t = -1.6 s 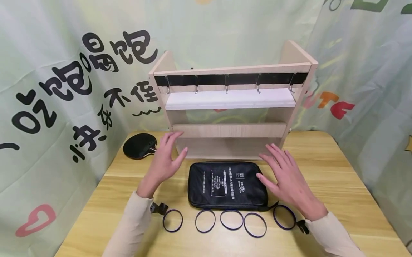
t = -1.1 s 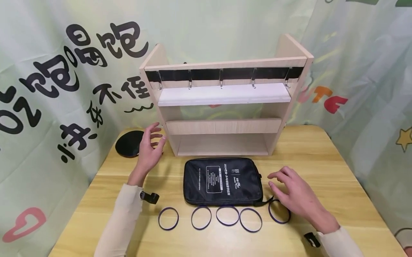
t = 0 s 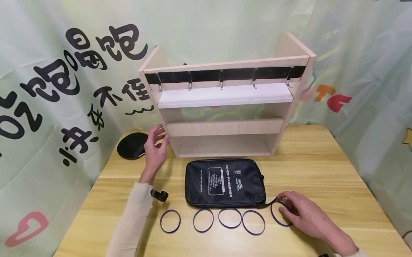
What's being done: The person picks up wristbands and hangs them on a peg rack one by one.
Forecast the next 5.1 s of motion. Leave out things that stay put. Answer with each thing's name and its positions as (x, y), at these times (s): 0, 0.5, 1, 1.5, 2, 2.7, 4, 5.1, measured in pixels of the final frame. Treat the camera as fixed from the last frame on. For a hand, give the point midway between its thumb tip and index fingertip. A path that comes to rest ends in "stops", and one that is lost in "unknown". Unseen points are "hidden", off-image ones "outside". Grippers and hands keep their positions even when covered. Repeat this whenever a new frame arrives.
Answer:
blue silicone wristband: (281, 213) (285, 213) (294, 206) (290, 167) (287, 131) (291, 101) (285, 95) (284, 95)
right hand: (282, 205) (288, 206) (301, 197) (300, 162) (300, 127) (305, 95) (298, 82) (276, 136)

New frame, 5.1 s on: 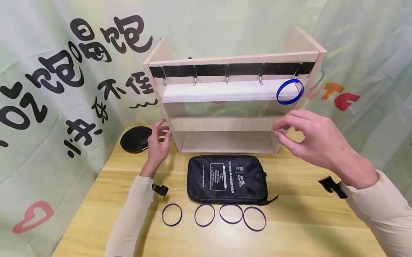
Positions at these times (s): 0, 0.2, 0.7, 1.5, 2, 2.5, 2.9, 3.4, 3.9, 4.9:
blue silicone wristband: (254, 218) (254, 218) (254, 218) (254, 218) (254, 218) (255, 218) (260, 225) (259, 221) (261, 208) (264, 179)
right hand: (282, 134) (277, 144) (273, 166) (266, 207) (266, 220) (267, 220) (270, 220) (267, 216) (270, 204) (272, 176)

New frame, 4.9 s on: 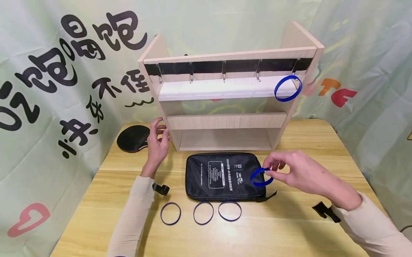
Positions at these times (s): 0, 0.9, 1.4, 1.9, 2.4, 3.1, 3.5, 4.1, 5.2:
blue silicone wristband: (262, 177) (263, 130) (260, 116) (262, 93) (259, 86) (257, 88) stops
right hand: (270, 173) (275, 128) (271, 113) (273, 83) (269, 75) (266, 75) (269, 89) (259, 117) (241, 167)

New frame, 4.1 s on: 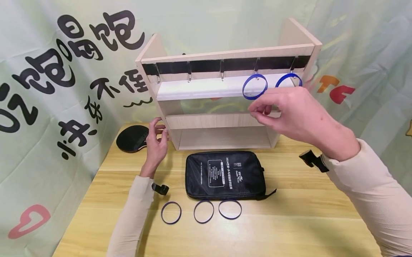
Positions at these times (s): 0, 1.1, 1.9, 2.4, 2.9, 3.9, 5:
right hand: (258, 115) (240, 166) (237, 189) (238, 196) (238, 208) (242, 209) (238, 210)

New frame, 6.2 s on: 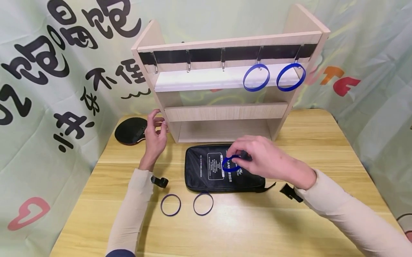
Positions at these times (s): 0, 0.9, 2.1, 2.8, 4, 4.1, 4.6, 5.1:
blue silicone wristband: (232, 163) (231, 117) (224, 75) (227, 76) (227, 82) (223, 81) stops
right hand: (235, 160) (239, 112) (232, 63) (230, 65) (236, 68) (235, 69) (237, 87) (235, 122)

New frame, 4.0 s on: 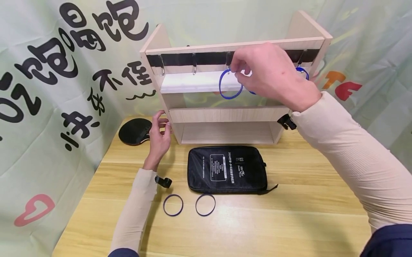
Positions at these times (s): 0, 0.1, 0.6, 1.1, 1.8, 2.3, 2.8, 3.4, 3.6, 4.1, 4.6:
right hand: (241, 71) (240, 72) (241, 90) (239, 123) (228, 155) (223, 171) (221, 181) (214, 199) (214, 204) (215, 209) (214, 211)

